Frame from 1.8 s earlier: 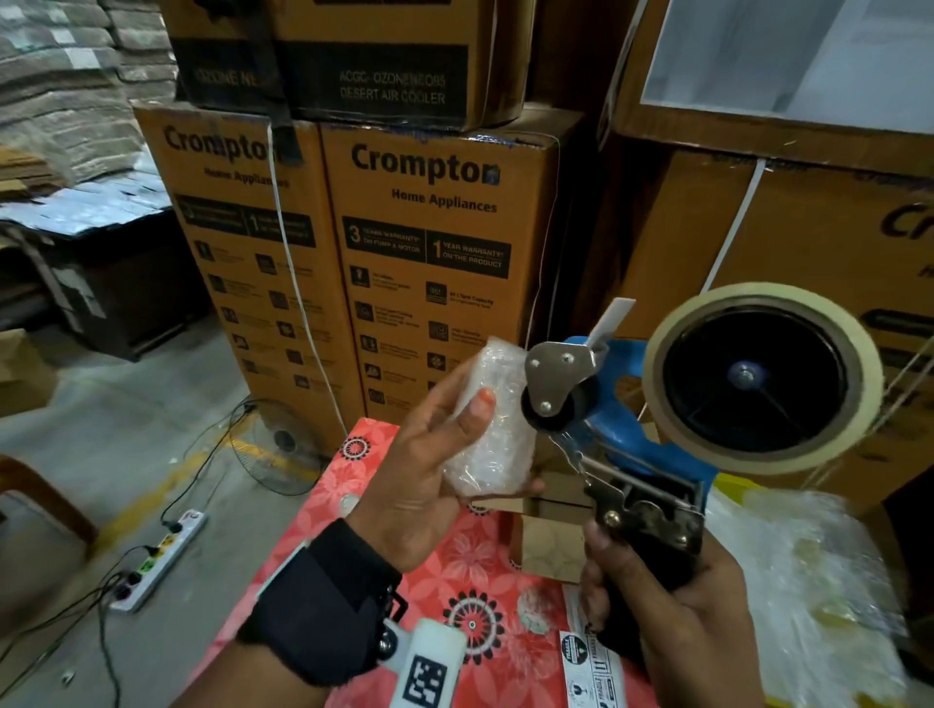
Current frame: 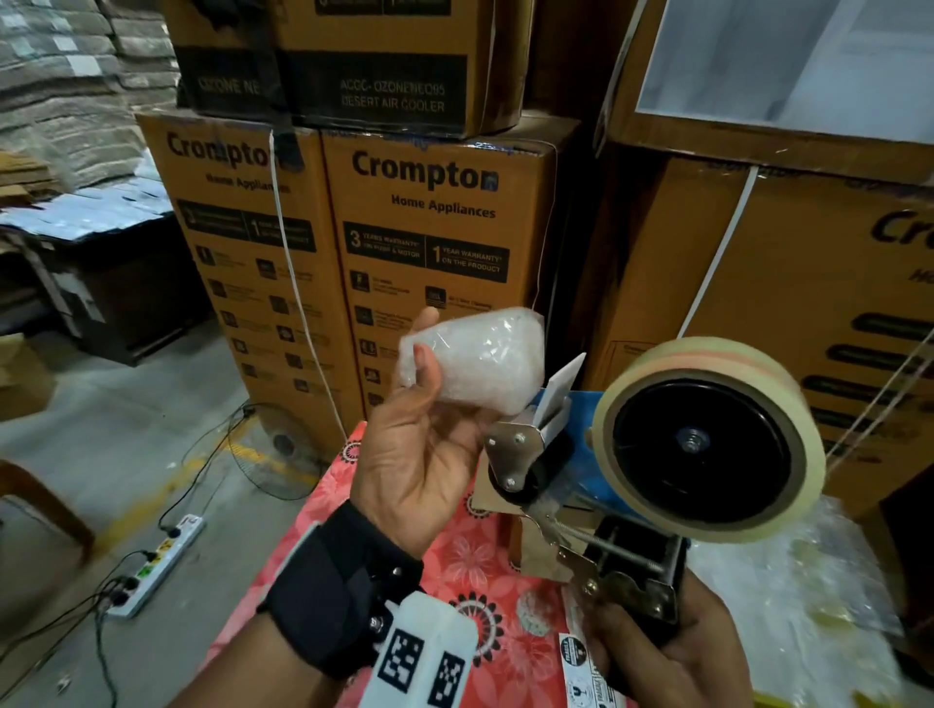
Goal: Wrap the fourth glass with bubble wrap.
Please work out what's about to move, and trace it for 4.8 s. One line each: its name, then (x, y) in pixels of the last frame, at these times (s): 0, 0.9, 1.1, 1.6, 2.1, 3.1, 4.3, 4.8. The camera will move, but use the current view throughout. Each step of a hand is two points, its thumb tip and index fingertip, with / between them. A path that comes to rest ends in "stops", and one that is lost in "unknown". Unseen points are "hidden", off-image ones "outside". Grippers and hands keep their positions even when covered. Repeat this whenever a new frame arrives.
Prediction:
blue tape dispenser with tape roll: (635, 474) (642, 487) (619, 508) (571, 551) (542, 670) (514, 631) stops
bubble-wrapped glass: (474, 361) (408, 372) (417, 370) (450, 360) (422, 430) (436, 441) (502, 432) (496, 415)
left hand: (442, 346)/(445, 320) (393, 327)/(403, 302) unknown
right hand: (590, 620)/(582, 540) (602, 641)/(604, 540) unknown

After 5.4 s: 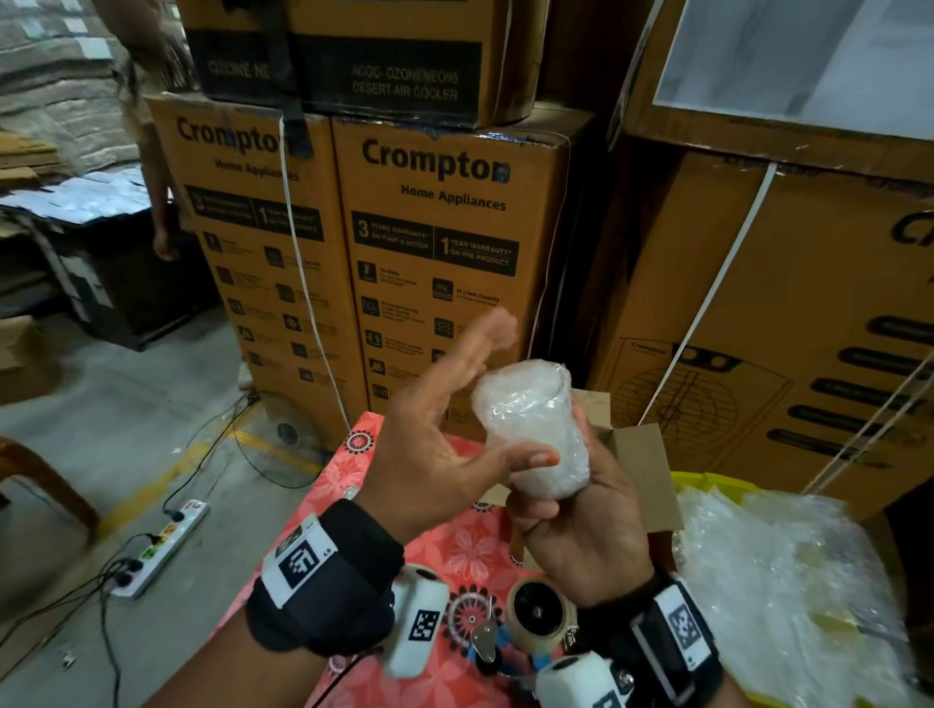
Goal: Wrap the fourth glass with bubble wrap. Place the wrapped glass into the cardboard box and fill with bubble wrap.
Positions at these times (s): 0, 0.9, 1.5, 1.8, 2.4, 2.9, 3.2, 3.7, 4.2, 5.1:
blue tape dispenser with tape roll: (528, 631) (528, 631) (528, 631) (528, 631) (528, 631) (528, 631) (528, 631) (524, 634) (533, 645) (622, 680)
bubble-wrapped glass: (533, 426) (474, 460) (400, 502) (380, 518) (374, 542) (363, 538) (372, 534) stops
small open cardboard box: (613, 467) (613, 467) (613, 467) (613, 467) (613, 467) (613, 467) (613, 467) (613, 467) (613, 467) (571, 472)
left hand: (540, 449)/(491, 324) (455, 431)/(468, 414) (390, 493)/(395, 516) (361, 501)/(365, 523) (265, 539)/(250, 528) (304, 528)/(289, 512) (359, 516)/(346, 497) (466, 561)/(467, 553) (481, 597)/(482, 600) (552, 598)/(565, 512)
right hand: (576, 408)/(525, 390) (516, 419)/(486, 420) (388, 515)/(403, 480) (376, 541)/(387, 496) (380, 561)/(387, 523) (362, 565)/(393, 506) (399, 555)/(421, 504) (514, 695)/(555, 679) outside/(543, 705) outside

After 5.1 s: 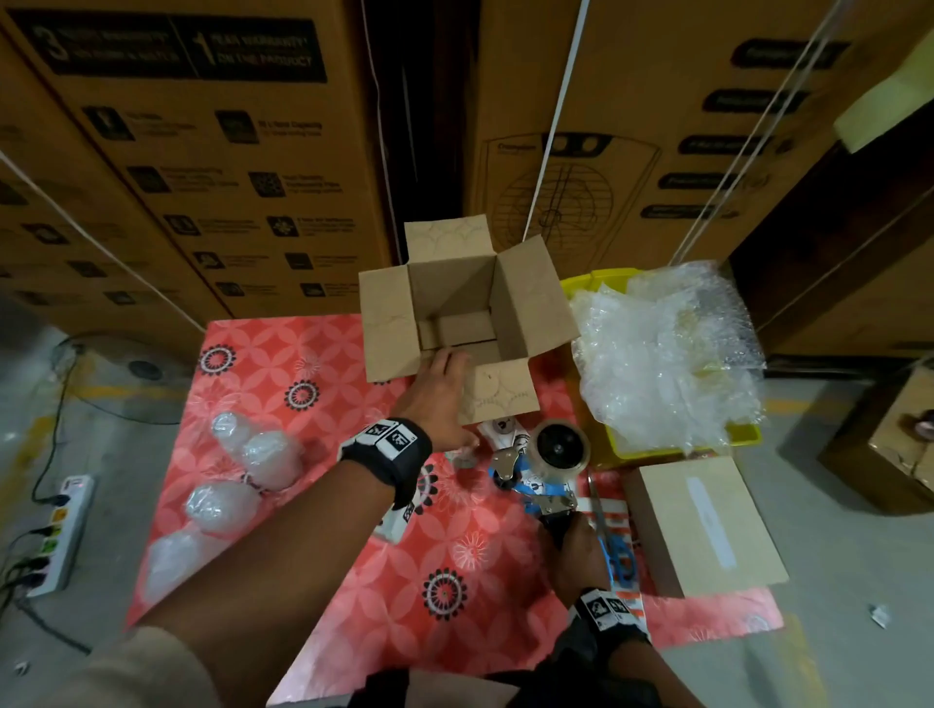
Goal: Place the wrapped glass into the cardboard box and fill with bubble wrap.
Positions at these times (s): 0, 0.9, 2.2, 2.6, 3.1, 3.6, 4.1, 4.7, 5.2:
blue tape dispenser with tape roll: (549, 474) (551, 474) (572, 471) stops
small open cardboard box: (464, 314) (406, 405) (422, 489) (429, 487) (421, 480) stops
bubble wrap sheet: (711, 321) (711, 321) (711, 321) (711, 307) (782, 283) outside (872, 327) (762, 324) (745, 313)
bubble wrap sheet: (642, 368) (642, 368) (642, 368) (642, 368) (642, 368) (642, 368) (655, 365) (628, 322) (564, 292)
left hand: (472, 444)/(465, 360) (396, 543)/(399, 477) (429, 593)/(422, 580) (499, 540)/(483, 536) (629, 400)/(604, 371) (644, 393)/(611, 365) (706, 399)/(678, 387) (605, 334)/(623, 295) (566, 328)/(554, 261)
right hand: (538, 525)/(561, 526) (555, 511)/(568, 472) (629, 417)/(637, 397) (709, 320)/(732, 345) (826, 303)/(809, 295) outside (829, 374)/(833, 374) (709, 380)/(723, 388) (745, 382)/(735, 360)

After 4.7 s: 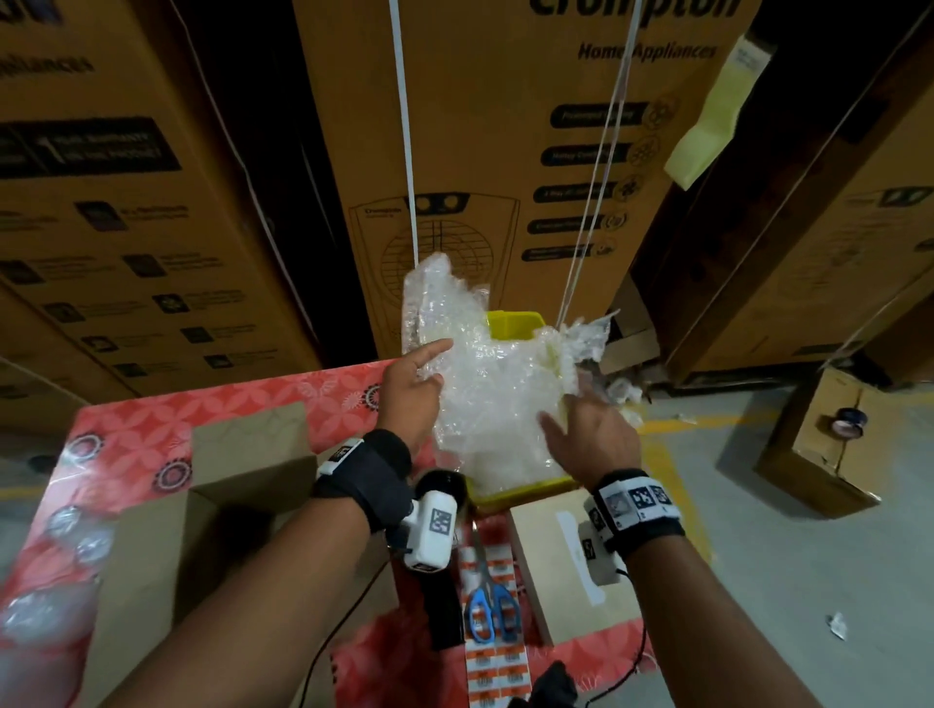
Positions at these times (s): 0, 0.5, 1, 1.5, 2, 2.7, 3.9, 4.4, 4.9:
bubble wrap sheet: (584, 355) (570, 346) (544, 317) (564, 317) (368, 316) (198, 482) (272, 542) (281, 533) (289, 524)
bubble wrap sheet: (474, 365) (394, 345) (400, 359) (356, 367) (335, 389) (213, 567) (287, 565) (299, 587) (311, 610)
left hand: (434, 381)/(448, 341) (378, 381)/(355, 319) (383, 399)/(352, 327) (334, 419)/(294, 329) (346, 424)/(304, 339) (159, 543)/(144, 487) (299, 622)/(308, 610) unknown
right hand: (544, 414)/(564, 419) (578, 411)/(575, 390) (498, 406)/(524, 385) (565, 359)/(563, 349) (370, 413)/(295, 356) (188, 510)/(180, 441) (265, 529)/(269, 533) unknown

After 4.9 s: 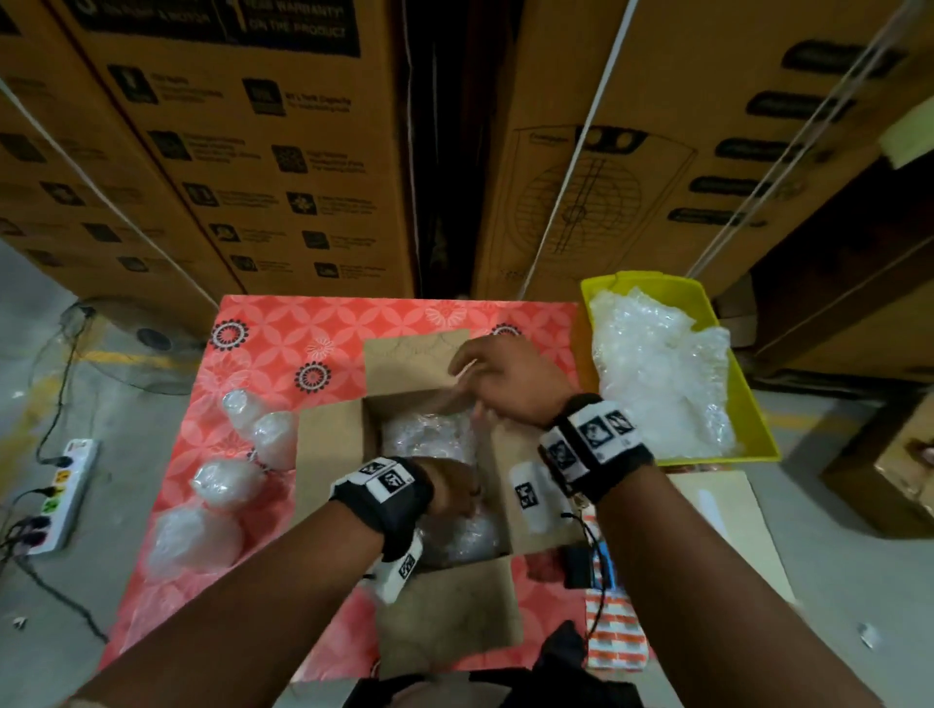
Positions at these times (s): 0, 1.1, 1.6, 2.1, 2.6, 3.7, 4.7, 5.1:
large bubble-wrapped glass: (194, 539) (194, 539) (194, 539) (172, 544) (149, 576) (427, 529) (403, 526) (404, 527)
bubble-wrapped glass: (228, 480) (228, 480) (228, 480) (228, 480) (228, 480) (228, 480) (228, 480) (247, 472)
bubble wrap sheet: (435, 445) (415, 460) stops
bubble wrap sheet: (460, 528) (356, 516) stops
left hand: (477, 507)/(471, 499) (375, 449)/(407, 453) (111, 591)/(87, 533) (192, 606)/(162, 539) (192, 572)/(159, 523) (410, 500)/(423, 444) (178, 499)/(194, 438) (259, 493)/(247, 444)
right hand: (473, 377)/(456, 375) (574, 365)/(554, 350) (245, 461)/(221, 445) (177, 583)/(175, 560) (161, 554)/(135, 558) (445, 517)/(427, 486) (442, 506)/(421, 483) (434, 527)/(419, 476)

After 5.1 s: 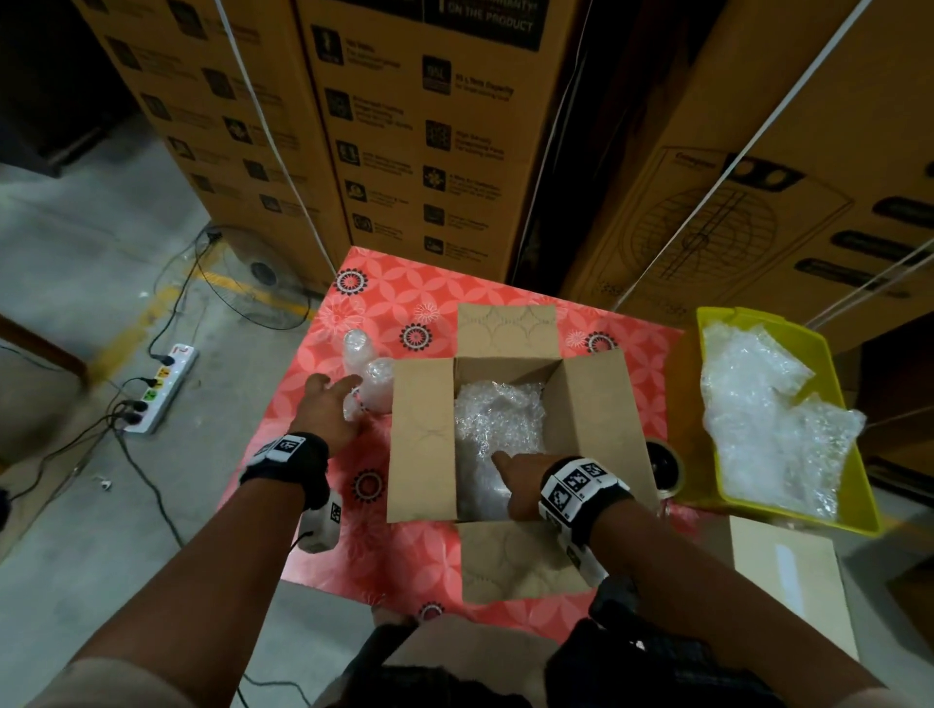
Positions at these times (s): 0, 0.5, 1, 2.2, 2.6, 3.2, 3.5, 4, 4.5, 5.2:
bubble-wrapped glass: (378, 384) (378, 384) (378, 384) (378, 384) (378, 384) (391, 385) (363, 372) (514, 342) (505, 410) (502, 416)
large bubble-wrapped glass: (493, 489) (516, 509) stops
bubble-wrapped glass: (350, 404) (334, 404) (473, 367) (520, 452) stops
small open cardboard box: (514, 441) (514, 441) (514, 441) (514, 441) (514, 441) (514, 441) (514, 441) (514, 441) (525, 454) (530, 453)
left hand: (358, 425)/(355, 381) (343, 399)/(329, 383) (484, 360)/(476, 344) (405, 423)/(403, 402) (379, 411)/(365, 358) (380, 397)/(394, 363) (362, 389)/(356, 348) (529, 351)/(488, 250) (471, 415)/(484, 399) (462, 435)/(467, 421)
right hand: (509, 500)/(500, 451) (505, 472)/(501, 423) (461, 405)/(456, 337) (535, 445)/(511, 416) (539, 440)/(511, 428) (550, 418)/(525, 414) (573, 384)/(550, 381) (489, 374)/(495, 319) (509, 401)/(543, 385) (521, 424)/(515, 418)

